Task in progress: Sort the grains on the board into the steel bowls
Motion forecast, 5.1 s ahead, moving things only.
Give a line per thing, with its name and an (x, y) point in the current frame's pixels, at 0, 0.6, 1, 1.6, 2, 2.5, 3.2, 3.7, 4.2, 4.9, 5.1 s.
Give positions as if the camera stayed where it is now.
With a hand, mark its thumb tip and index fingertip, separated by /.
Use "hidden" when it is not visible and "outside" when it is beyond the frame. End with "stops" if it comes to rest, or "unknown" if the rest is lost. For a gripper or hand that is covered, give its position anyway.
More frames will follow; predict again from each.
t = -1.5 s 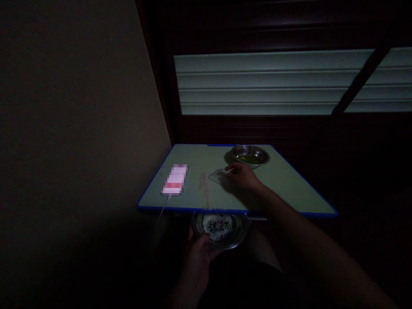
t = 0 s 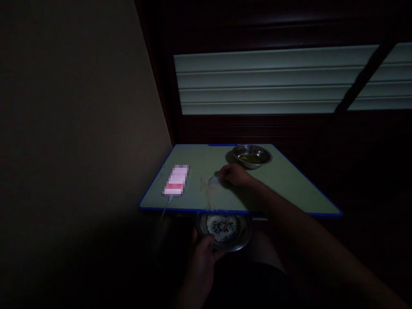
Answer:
clear plastic spoon: (214, 179) (216, 191) (217, 194) (217, 199) (218, 202) (216, 171) (204, 174) (208, 180) (213, 188) (216, 197) (216, 198)
pile of rice grains: (208, 190) (210, 197) (212, 200) (212, 203) (206, 191) (206, 191) (207, 191) (207, 193) (208, 197) (209, 203) (209, 204)
right hand: (223, 179)/(218, 176) (225, 190)/(220, 187) (228, 194)/(221, 190) (229, 198)/(223, 195) (228, 201)/(223, 199) (224, 171)/(222, 169) (210, 173)/(206, 170) (213, 179)/(209, 177) (220, 187)/(215, 185) (225, 195)/(220, 193) (226, 197)/(221, 194)

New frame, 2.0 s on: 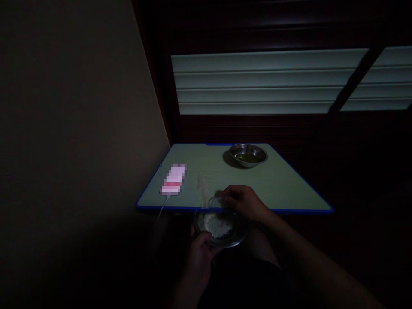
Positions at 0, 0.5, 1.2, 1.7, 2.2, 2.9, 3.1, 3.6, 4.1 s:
clear plastic spoon: (215, 201) (213, 170) (202, 173) (205, 179) (211, 187) (213, 196) (214, 197) (216, 200) (209, 178)
pile of rice grains: (204, 190) (204, 190) (205, 190) (205, 192) (206, 196) (207, 202) (206, 203) (202, 197) (202, 197)
right hand: (225, 199)/(221, 197) (221, 170)/(219, 168) (207, 172)/(204, 169) (210, 178)/(207, 176) (218, 185)/(212, 184) (222, 194)/(217, 191) (223, 195)/(218, 192) (226, 199)/(222, 197) (218, 176)/(216, 174)

